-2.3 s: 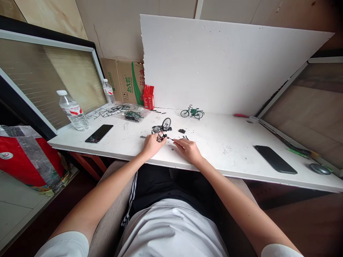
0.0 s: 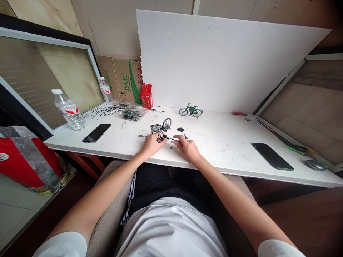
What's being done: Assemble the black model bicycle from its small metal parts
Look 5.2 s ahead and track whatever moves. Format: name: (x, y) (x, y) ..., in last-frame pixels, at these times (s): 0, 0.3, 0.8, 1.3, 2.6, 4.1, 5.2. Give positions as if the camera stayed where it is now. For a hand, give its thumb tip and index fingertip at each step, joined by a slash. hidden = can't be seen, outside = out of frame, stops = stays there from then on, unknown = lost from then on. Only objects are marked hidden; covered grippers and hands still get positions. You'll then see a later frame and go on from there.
right hand: (174, 142)/(174, 139) (178, 143)/(175, 144) (174, 142)/(174, 142) (174, 142)/(175, 145) (176, 142)/(171, 139) (175, 142)/(171, 141) (173, 143)/(176, 146)

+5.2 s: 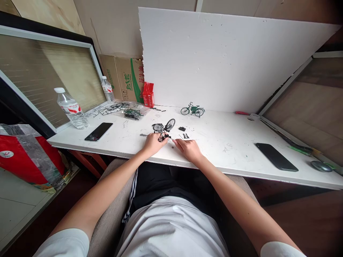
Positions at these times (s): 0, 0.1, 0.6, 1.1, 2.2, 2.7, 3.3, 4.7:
right hand: (174, 142)/(178, 145) (174, 142)/(176, 142) (176, 141)/(176, 139) (175, 141)/(177, 141) (180, 136)/(180, 141) (176, 141)/(177, 135) (180, 139)/(179, 140) (180, 139)/(178, 140)

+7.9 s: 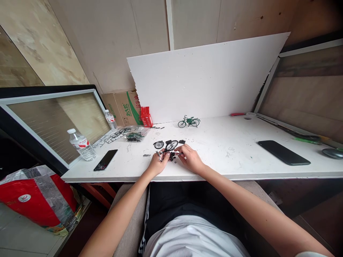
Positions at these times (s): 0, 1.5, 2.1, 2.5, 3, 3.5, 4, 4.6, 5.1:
black model bicycle frame with front wheel: (169, 151) (170, 152) (170, 152) (171, 150) (175, 145) (171, 152) (166, 152) (165, 149) (165, 149)
small screwdriver: (175, 151) (176, 153) (176, 153) (177, 152) (184, 151) (180, 157) (177, 165) (176, 163) (176, 162)
left hand: (170, 153)/(171, 155) (171, 155)/(172, 157) (171, 155)/(172, 156) (171, 153)/(169, 152) (167, 154)/(164, 151) (176, 158)/(176, 154) (172, 157)/(171, 151) (173, 156)/(171, 151) (171, 154)/(170, 150)
right hand: (181, 154)/(178, 155) (181, 155)/(179, 156) (178, 155)/(179, 155) (177, 157)/(180, 153) (181, 151)/(186, 149) (177, 157)/(181, 158) (178, 159)/(177, 161) stops

